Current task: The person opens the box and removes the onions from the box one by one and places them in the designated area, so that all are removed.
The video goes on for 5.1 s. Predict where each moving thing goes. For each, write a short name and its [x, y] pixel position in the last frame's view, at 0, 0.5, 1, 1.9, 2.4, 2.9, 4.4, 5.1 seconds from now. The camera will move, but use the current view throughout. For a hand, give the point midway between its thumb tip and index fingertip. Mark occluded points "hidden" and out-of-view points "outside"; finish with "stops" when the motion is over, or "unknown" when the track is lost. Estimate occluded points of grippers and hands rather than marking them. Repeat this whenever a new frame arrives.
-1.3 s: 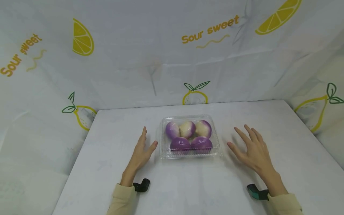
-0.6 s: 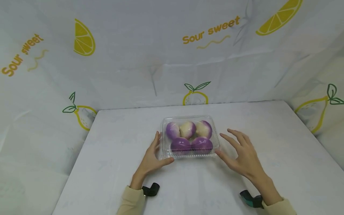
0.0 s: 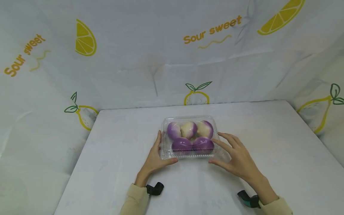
right hand: [216, 151] [216, 151] [211, 151] [192, 150] [186, 151] [182, 151] [179, 151] [179, 156]

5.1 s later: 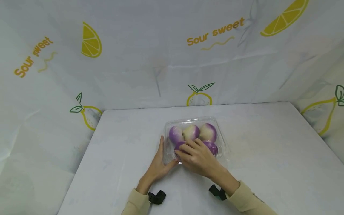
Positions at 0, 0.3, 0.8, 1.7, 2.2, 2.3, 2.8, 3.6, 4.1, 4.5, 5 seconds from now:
clear plastic clamshell box: [193, 140] [194, 142] [194, 141] [194, 140] [194, 139] [194, 139] [194, 139] [195, 140] [197, 140] [196, 141] [197, 147]
purple onion: [184, 150] [185, 152] [185, 151] [185, 151] [185, 151] [185, 151] [185, 151] [185, 151] [185, 151] [187, 154] [187, 162]
right hand: [182, 156] [183, 156] [183, 156] [182, 154] [182, 155] [182, 155] [181, 155] [184, 149] [186, 146] [186, 147] [185, 148]

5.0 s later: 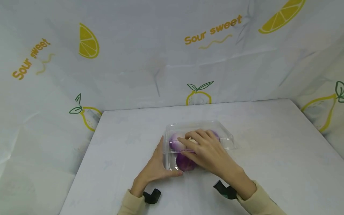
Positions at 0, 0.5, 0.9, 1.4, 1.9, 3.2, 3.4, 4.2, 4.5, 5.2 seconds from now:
right hand: [184, 148] [185, 147] [186, 144] [193, 136] [209, 119] [229, 104] [227, 107] [223, 118] [221, 120] [220, 124]

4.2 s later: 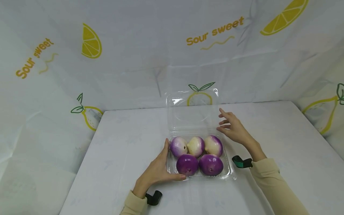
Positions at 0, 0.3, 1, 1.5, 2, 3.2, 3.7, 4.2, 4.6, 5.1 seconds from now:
right hand: [224, 119] [222, 121] [221, 124] [221, 124] [222, 125] [218, 153] [216, 159] [213, 162] [212, 163] [210, 164]

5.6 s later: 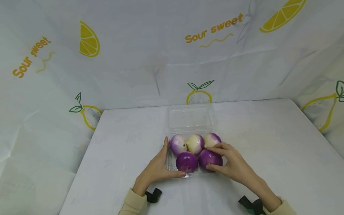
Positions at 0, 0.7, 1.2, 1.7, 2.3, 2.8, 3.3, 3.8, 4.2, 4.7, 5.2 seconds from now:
purple onion: [211, 160] [222, 147] [236, 136] [240, 136] [240, 139] [240, 139] [240, 137] [240, 137] [239, 136] stops
right hand: [211, 160] [226, 146] [241, 135] [245, 134] [244, 137] [242, 139] stops

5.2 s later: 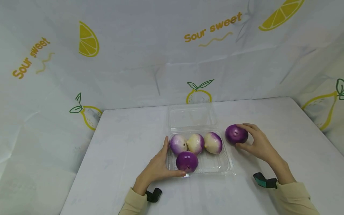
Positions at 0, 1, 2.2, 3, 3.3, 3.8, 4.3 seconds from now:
right hand: [242, 136] [229, 136] [195, 162] [190, 165] [189, 165] [190, 162] [191, 158]

